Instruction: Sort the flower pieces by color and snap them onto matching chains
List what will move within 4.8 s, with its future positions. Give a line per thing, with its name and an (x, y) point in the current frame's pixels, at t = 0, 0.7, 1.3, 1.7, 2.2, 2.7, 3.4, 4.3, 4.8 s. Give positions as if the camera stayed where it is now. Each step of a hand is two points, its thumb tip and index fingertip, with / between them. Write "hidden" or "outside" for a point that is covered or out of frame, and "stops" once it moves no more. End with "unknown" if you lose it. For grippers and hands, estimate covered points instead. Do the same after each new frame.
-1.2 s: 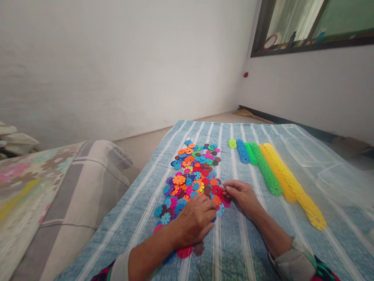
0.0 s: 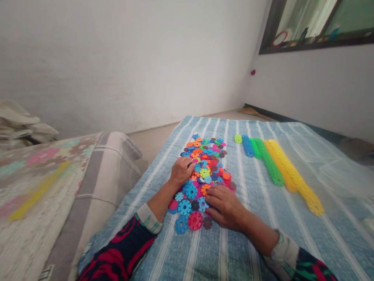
pile of multicolored flower pieces: (200, 181) (202, 179) (201, 175) (201, 168) (203, 162) (203, 164) (205, 156) (201, 164) (198, 166)
lime green flower piece: (205, 173) (205, 173) (205, 173) (206, 172) (215, 164) (219, 160) (219, 160) (213, 152) (212, 150)
left hand: (194, 163)/(195, 164) (190, 162)/(191, 165) (185, 161)/(185, 164) (184, 162)/(186, 164) (185, 161)/(187, 161) (181, 157)/(183, 158) (189, 160)/(191, 158) (198, 151)/(197, 150) (190, 147)/(191, 148)
right hand: (206, 210)/(205, 205) (189, 251)/(187, 230) (180, 238)/(176, 229) (187, 211)/(184, 206) (193, 183)/(191, 179) (169, 226)/(170, 212) (189, 186)/(189, 180) (200, 176)/(204, 158) (207, 164)/(205, 160)

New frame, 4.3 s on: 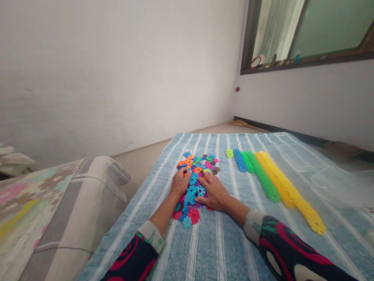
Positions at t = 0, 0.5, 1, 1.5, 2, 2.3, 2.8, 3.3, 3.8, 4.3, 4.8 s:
lime green flower piece: (207, 171) (206, 169) (206, 170) (206, 169) (206, 169) (221, 158) (229, 153) stops
left hand: (191, 171)/(191, 171) (183, 168)/(184, 169) (176, 171)/(176, 170) (178, 172)/(180, 172) (179, 173)/(181, 173) stops
right hand: (195, 201)/(198, 179) (201, 186)/(199, 181) (206, 175)/(207, 172) (204, 171)/(206, 176) (208, 165)/(207, 169) (223, 155)/(222, 158) (231, 149)/(231, 152) (231, 151)/(233, 155) (231, 157)/(229, 154) (203, 172)/(205, 171) (190, 196)/(192, 192)

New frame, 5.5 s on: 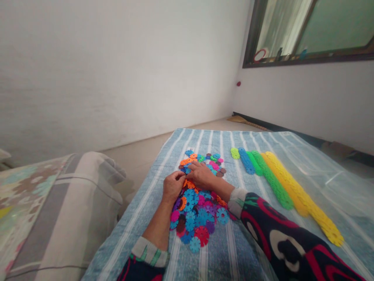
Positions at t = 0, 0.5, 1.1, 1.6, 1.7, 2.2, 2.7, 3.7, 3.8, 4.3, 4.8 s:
lime green flower piece: hidden hidden (187, 182) (187, 181) (191, 179) (191, 175) (216, 159) (236, 156) stops
left hand: (185, 176)/(186, 176) (184, 179)/(185, 178) (182, 179)/(185, 178) (183, 177)/(186, 178) (184, 177)/(186, 178) (191, 178)/(194, 176) (192, 177)/(192, 178) stops
right hand: (189, 179)/(186, 180) (190, 175)/(192, 177) (191, 181)/(192, 179) (192, 178)/(191, 179) (193, 175)/(192, 177) (193, 174)/(190, 175) (217, 157)/(214, 157) (241, 153)/(236, 150) (240, 153)/(236, 150) (221, 169)/(218, 166) (199, 185)/(198, 184)

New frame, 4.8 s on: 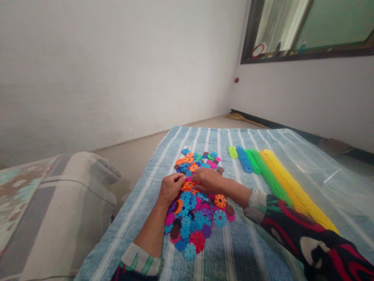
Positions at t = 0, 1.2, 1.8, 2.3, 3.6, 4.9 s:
left hand: (186, 177)/(187, 180) (180, 174)/(181, 175) (179, 175)/(181, 176) (178, 174)/(180, 176) (180, 173)/(181, 175) (181, 174)/(182, 175)
right hand: (195, 186)/(194, 184) (181, 172)/(181, 167) (176, 162)/(178, 156) (178, 164)/(181, 163) (200, 180)/(202, 182) (206, 206)/(200, 196)

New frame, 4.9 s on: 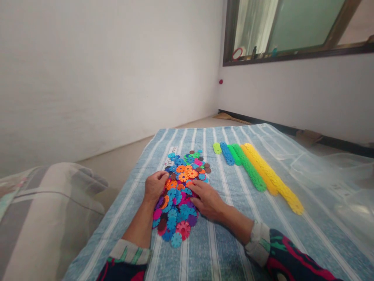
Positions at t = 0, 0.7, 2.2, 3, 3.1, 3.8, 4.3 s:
pile of multicolored flower pieces: (182, 193) (181, 196) (178, 202) (180, 202) (180, 202) (183, 198) (183, 198)
right hand: (191, 200)/(185, 192) (203, 191)/(201, 195) (185, 203)/(184, 208) (188, 192)/(185, 189) (187, 192)/(185, 190) (183, 192)/(186, 186) (181, 189)/(184, 185)

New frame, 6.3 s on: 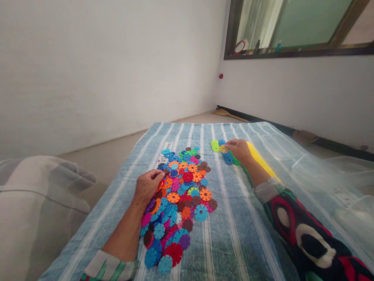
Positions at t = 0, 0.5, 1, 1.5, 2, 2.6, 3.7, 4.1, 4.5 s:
yellow flower piece: (224, 148) (277, 173) (303, 204) (302, 214) (299, 210) (302, 215) (302, 222) stops
right hand: (227, 146)/(225, 148) (277, 172)/(276, 176) (303, 202)/(300, 207) (301, 219)/(297, 200) (296, 212)/(292, 196) (294, 216)/(288, 201) (187, 205)/(194, 195) (192, 202)/(192, 197) (196, 198)/(191, 197)

